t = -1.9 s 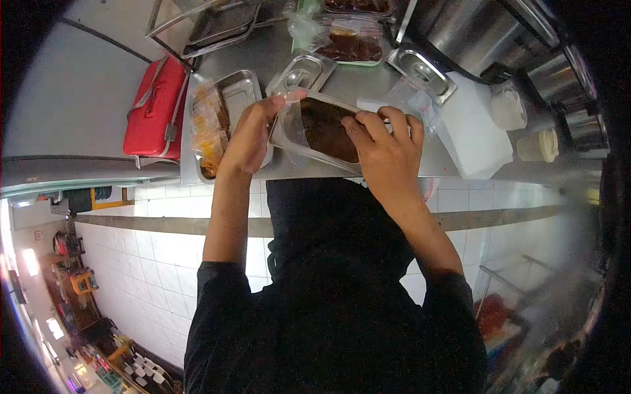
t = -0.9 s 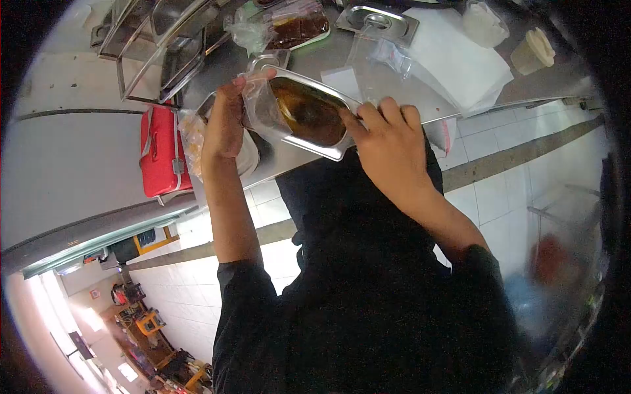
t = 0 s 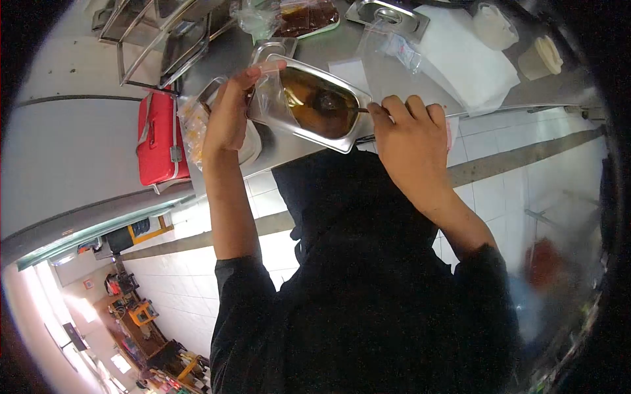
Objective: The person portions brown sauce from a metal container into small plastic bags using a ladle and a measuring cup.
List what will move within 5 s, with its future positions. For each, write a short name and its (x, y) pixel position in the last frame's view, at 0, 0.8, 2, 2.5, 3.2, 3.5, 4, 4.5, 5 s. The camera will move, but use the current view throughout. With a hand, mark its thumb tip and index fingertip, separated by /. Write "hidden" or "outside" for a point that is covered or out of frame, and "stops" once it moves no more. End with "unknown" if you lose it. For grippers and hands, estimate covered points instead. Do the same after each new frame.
steel sauce container: (314, 102) (293, 104) (278, 110) stops
dark-handled ladle: (350, 108) (351, 110) (323, 58) (301, 73) (307, 69) (301, 71) (331, 50) (331, 81) (331, 107)
small clear zip bag with sauce portion: (268, 92) (235, 113) (266, 114) (271, 110) (275, 105) (277, 102) (272, 102) (277, 124) (306, 145)
left hand: (250, 69)/(280, 65) (201, 101)/(234, 88) (270, 118)/(233, 98) (277, 115)/(239, 94) (276, 112)/(242, 93) (278, 110)/(247, 90) (274, 113)/(241, 94) (251, 140)/(228, 111) (271, 150)/(274, 142)
right hand: (383, 121)/(375, 109) (385, 122)/(391, 123) (372, 75)/(381, 76) (348, 84)/(358, 79) (355, 86)/(365, 77) (355, 83)/(365, 75) (370, 76)/(379, 78) (280, 136)/(265, 111) (303, 142)/(301, 134)

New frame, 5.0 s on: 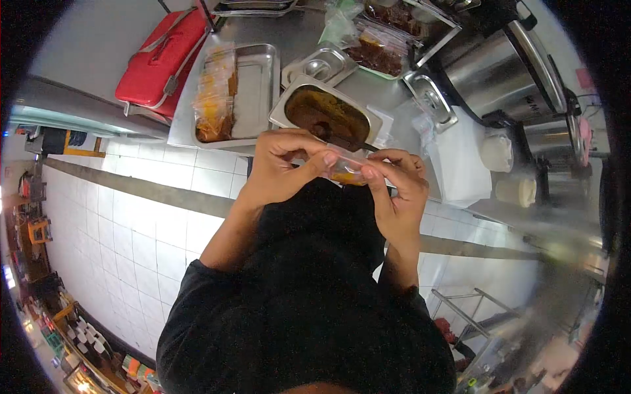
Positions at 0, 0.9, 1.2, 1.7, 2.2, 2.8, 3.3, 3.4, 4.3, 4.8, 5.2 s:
small clear zip bag with sauce portion: (346, 168) (332, 194) (254, 105) (255, 56) stops
small empty clear zip bag: hidden hidden hidden hidden (407, 184) (341, 201) (326, 204) (325, 204) (322, 208) (309, 191) (303, 206)
left hand: (331, 159)/(335, 153) (318, 185)/(325, 180) (239, 93)/(243, 89) (227, 30)/(222, 18) (291, 191)/(292, 186) (334, 209)/(337, 199) (324, 214)/(323, 210) (325, 218)/(325, 214) (311, 225)/(304, 228) (307, 200)/(301, 206) (300, 230)/(301, 188)
right hand: (365, 171)/(362, 162) (345, 192)/(343, 187) (370, 190)/(372, 173) (393, 213)/(399, 203) (395, 170)/(400, 165) (341, 220)/(349, 212) (326, 225)/(331, 208) (329, 226)/(332, 211) (329, 227)/(337, 224) (320, 214)/(321, 205) (312, 220)/(310, 212)

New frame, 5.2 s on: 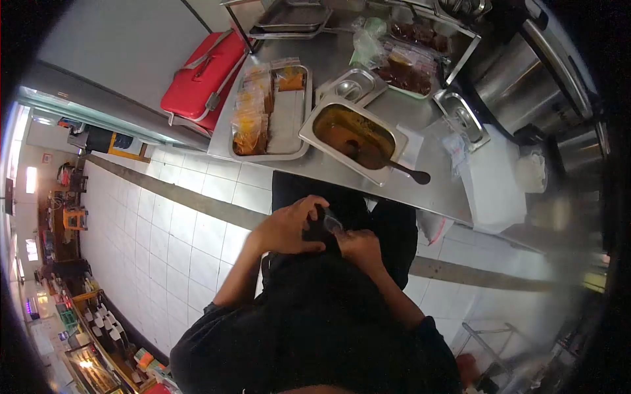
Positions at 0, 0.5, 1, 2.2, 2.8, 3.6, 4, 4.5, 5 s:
small clear zip bag with sauce portion: (289, 77) (289, 77) (224, 119) (247, 132) stops
small empty clear zip bag: (332, 224) (370, 206) (368, 206) (367, 207) (367, 207) (368, 206) (331, 209) (334, 217) (290, 170)
left hand: (322, 244)/(326, 203) (285, 64)/(284, 58) (215, 99)/(219, 91) (278, 154)/(235, 132) (274, 122)/(235, 93) (261, 112)/(238, 91) (335, 218)/(320, 182) (336, 233)/(339, 198) (292, 168)/(289, 136)
right hand: (340, 238)/(338, 229) (369, 218)/(371, 214) (363, 219)/(367, 216) (364, 219)/(370, 218) (365, 221)/(369, 218) (365, 217)/(367, 215) (345, 236)/(341, 225) (341, 232)/(339, 227) (397, 155)/(417, 143)

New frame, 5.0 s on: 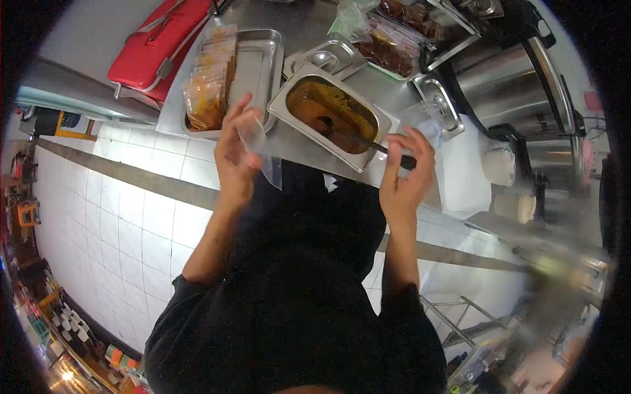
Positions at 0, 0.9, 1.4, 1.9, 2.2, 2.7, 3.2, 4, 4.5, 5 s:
steel sauce container: (330, 116) (338, 132) (337, 137) (339, 142) (339, 142) (338, 143) (341, 146) stops
dark-handled ladle: (365, 143) (386, 158) (371, 168) (397, 161) (401, 161) (373, 177) (395, 166) (392, 173) (394, 172) (364, 164)
small empty clear zip bag: (261, 153) (275, 160) (280, 162) (279, 163) (279, 161) (275, 157) (282, 159) (278, 157) (281, 157) (283, 157)
left hand: (267, 153)/(259, 111) (247, 141)/(296, 132) (250, 148)/(292, 131) (257, 151)/(293, 138) (256, 151)/(292, 136) (252, 148)/(286, 134) (262, 149)/(290, 134) (260, 139)/(285, 131) (262, 143)/(287, 128) (267, 143)/(288, 130)
right hand: (388, 143)/(411, 133) (462, 119)/(431, 136) (436, 117)/(415, 142) (460, 127)/(439, 147) (464, 126)/(445, 147) (446, 133)/(425, 154) (462, 132)/(441, 149) (454, 124)/(437, 146) (456, 130)/(442, 153) (429, 122)/(408, 134)

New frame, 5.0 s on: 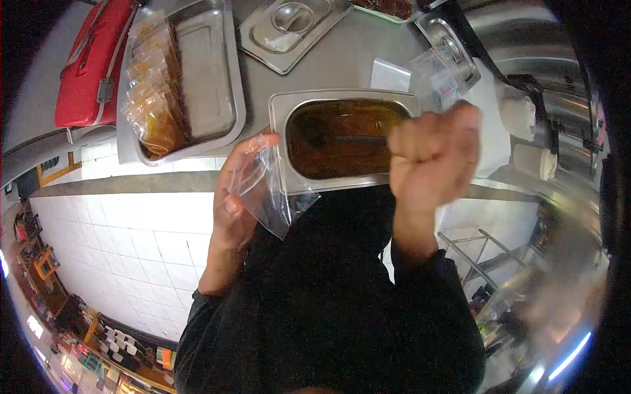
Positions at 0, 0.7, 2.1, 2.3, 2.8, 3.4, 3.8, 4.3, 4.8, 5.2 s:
dark-handled ladle: (372, 139) (383, 141) (396, 148) (361, 142) (409, 145) (411, 139) (407, 138) (407, 156) (406, 146) (380, 144)
small empty clear zip bag: (266, 188) (265, 185) (262, 178) (261, 175) (258, 184) (260, 185) (260, 183) (262, 181) (261, 182) (257, 181)
left hand: (235, 201)/(265, 132) (226, 194)/(266, 130) (215, 177)/(254, 120) (214, 173)/(252, 120) (209, 186)/(251, 128) (200, 186)/(255, 128) (209, 188)/(260, 129) (212, 180)/(259, 129) (214, 182)/(262, 132) (207, 178)/(258, 129)
right hand: (476, 120)/(444, 137) (504, 147)/(466, 161) (484, 113)/(465, 142) (469, 103)/(444, 123) (507, 145)/(477, 152) (489, 138)/(461, 143) (497, 124)/(472, 150) (507, 147)/(485, 164) (504, 138)/(484, 158) (484, 125)/(460, 154)

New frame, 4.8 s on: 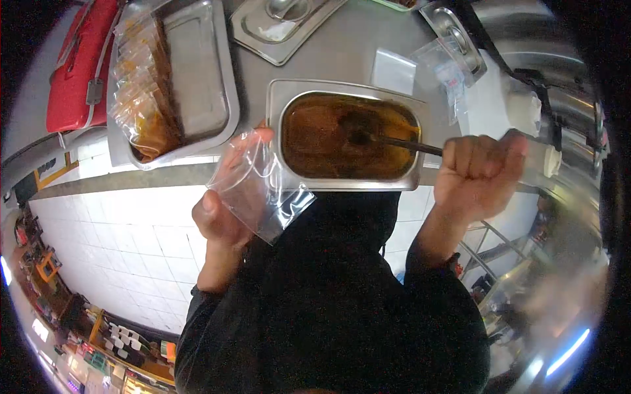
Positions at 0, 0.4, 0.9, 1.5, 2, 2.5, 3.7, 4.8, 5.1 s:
steel sauce container: (347, 136) (345, 134) (346, 131) (349, 135) (342, 127) (411, 160) (379, 120) (387, 134) (359, 110)
dark-handled ladle: (415, 147) (388, 145) (386, 142) (398, 139) (380, 129) (417, 146) (404, 138) (393, 157) (395, 146)
small empty clear zip bag: (258, 188) (254, 187) (255, 181) (254, 182) (258, 189) (386, 107) (343, 69) (348, 93) (274, 69)
left hand: (206, 195)/(258, 130) (199, 191)/(253, 127) (196, 183)/(252, 120) (161, 195)/(247, 124) (200, 203)/(247, 109) (406, 108)/(404, 54) (349, 11)/(376, 19) (328, 23)/(366, 23) (214, 10)/(294, 7)
right hand: (519, 144)/(498, 164) (501, 130)/(473, 160) (487, 131)/(461, 150) (493, 149)/(465, 151) (449, 142)/(427, 138) (434, 173)/(438, 145) (416, 175)/(417, 141) (415, 175)/(417, 164) (426, 176)/(426, 168)

